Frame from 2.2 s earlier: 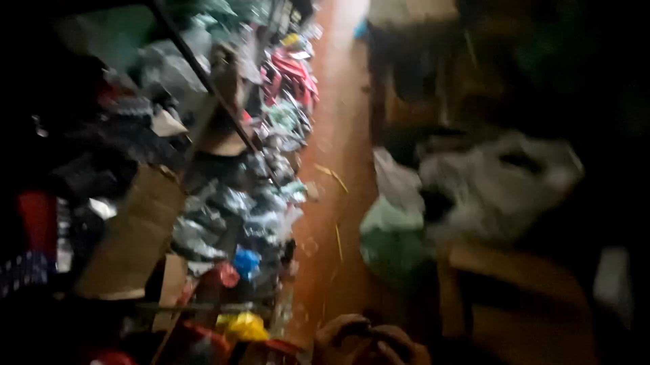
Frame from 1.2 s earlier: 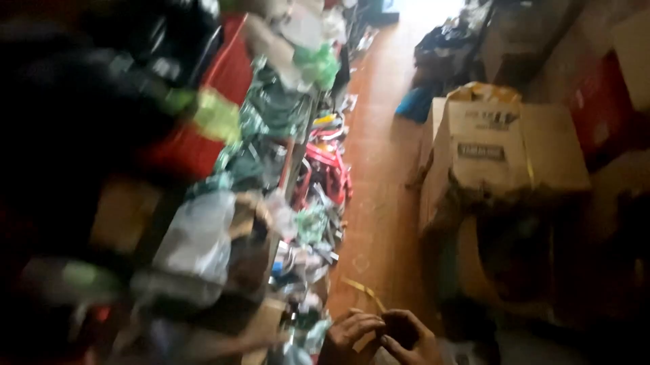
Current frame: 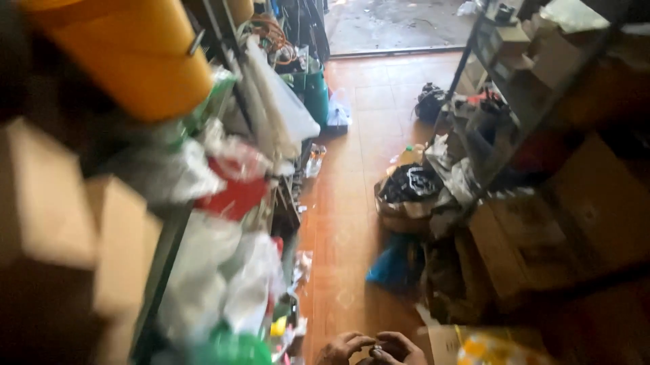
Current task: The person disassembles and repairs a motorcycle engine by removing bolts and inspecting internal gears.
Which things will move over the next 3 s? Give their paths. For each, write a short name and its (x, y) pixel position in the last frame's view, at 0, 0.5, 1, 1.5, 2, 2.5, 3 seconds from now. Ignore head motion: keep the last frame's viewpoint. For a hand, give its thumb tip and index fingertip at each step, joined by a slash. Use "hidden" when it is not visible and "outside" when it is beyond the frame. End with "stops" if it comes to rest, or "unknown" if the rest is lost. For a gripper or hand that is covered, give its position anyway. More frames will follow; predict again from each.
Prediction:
small dark ring-shaped part: (372, 352) (363, 182) (358, 79) hidden hidden hidden outside
small dark ring-shaped part: (379, 353) hidden hidden hidden hidden hidden outside
left hand: (368, 357)/(372, 342) (348, 210)/(356, 202) (363, 80)/(367, 78) (401, 71)/(405, 69) (433, 34)/(438, 36) outside outside
right hand: (377, 351)/(379, 338) (354, 199)/(353, 195) (366, 92)/(365, 96) (403, 81)/(406, 84) (434, 55)/(438, 59) (449, 36)/(450, 39) outside

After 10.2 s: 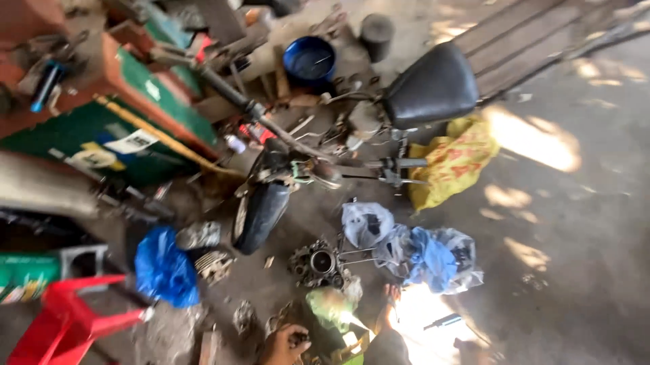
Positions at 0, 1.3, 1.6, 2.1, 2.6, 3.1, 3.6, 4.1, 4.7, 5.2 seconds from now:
clear plastic bag: (367, 223) (359, 223) (381, 228) (385, 223) stops
small dark ring-shaped part: (297, 340) (309, 229) (305, 236) (307, 246) (313, 251) hidden hidden hidden (315, 247) (310, 249)
left hand: (306, 344)/(304, 334) (313, 231)/(313, 226) (310, 238)/(310, 233) (309, 250)/(311, 243) (314, 254)/(316, 247) stops
right hand: (455, 350)/(453, 355) (358, 228)/(350, 220) (395, 227)/(394, 225) (366, 224)/(369, 222) (377, 226)/(377, 227) (396, 247)/(395, 245) (393, 235)/(394, 234) (397, 226)/(398, 226) (365, 226)/(366, 224) (370, 231)/(363, 225)

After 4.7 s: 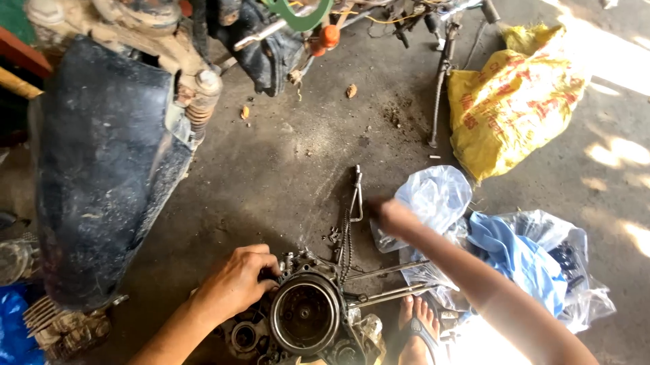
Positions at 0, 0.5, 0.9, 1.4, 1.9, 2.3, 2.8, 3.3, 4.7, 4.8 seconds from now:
L-shaped socket wrench: (360, 201) (365, 196) (384, 173) (298, 235) (298, 257) (305, 249) (294, 254) (307, 245) (310, 229) (313, 232)
small dark ring-shaped part: (268, 274) (254, 279) (245, 241) (236, 240) hidden hidden hidden hidden hidden hidden
left hand: (276, 286)/(275, 271) (264, 295)/(272, 273) (267, 247)/(268, 229) (254, 250)/(258, 236) (233, 282)/(247, 262) (242, 269)/(250, 259) (236, 270)/(245, 261) (235, 269)/(245, 260) (237, 268)/(250, 260) (229, 269)/(240, 261)
right hand: (373, 213)/(374, 210) (377, 223)/(364, 215) (380, 169)/(379, 170) (294, 247)/(290, 235) (306, 254)/(306, 247) (309, 246)/(308, 246) (301, 252)/(293, 242) (313, 245)/(304, 247) (319, 221)/(304, 231) (319, 222)/(307, 228)

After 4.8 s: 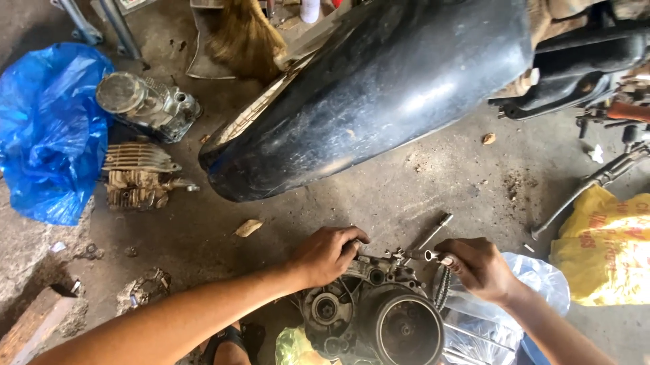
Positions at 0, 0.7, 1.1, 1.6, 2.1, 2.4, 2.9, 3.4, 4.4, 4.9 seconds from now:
motorcycle engine crankcase: (370, 311) (370, 311) (370, 311) (370, 311) (370, 311) (370, 311) (370, 311) (370, 311) (370, 311) (392, 297)
L-shaped socket wrench: (441, 259) (406, 270) (399, 275) (406, 267) (401, 275) (400, 267) (437, 238) (466, 235) (440, 274) (440, 274)
left hand: (359, 244)/(367, 241) (356, 245)/(364, 243) (355, 245)/(364, 244) (355, 243)/(364, 241) (356, 243)/(364, 241) (354, 245)/(363, 243) (384, 255)/(375, 250) (399, 263)/(393, 264) (364, 222)/(366, 219) (371, 220)/(366, 203)
right hand: (453, 254)/(436, 251) (427, 268)/(427, 268) (422, 269)/(419, 268) (422, 269)/(419, 265) (422, 274)/(424, 271) (416, 271)/(415, 266) (453, 254)/(453, 258) (468, 242)/(463, 257) (448, 316)/(438, 332) unknown

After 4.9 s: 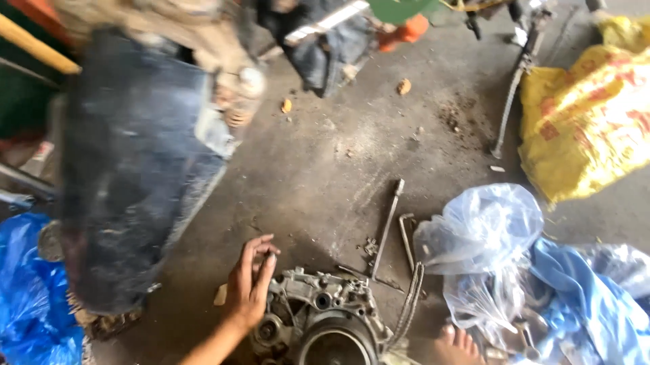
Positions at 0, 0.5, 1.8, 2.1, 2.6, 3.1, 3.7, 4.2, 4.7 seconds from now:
motorcycle engine crankcase: (323, 322) (316, 324) (334, 344) (333, 344) (331, 343) (330, 341) (330, 339) stops
left hand: (271, 257)/(269, 238) (328, 233)/(329, 208) (324, 263)/(315, 232) stops

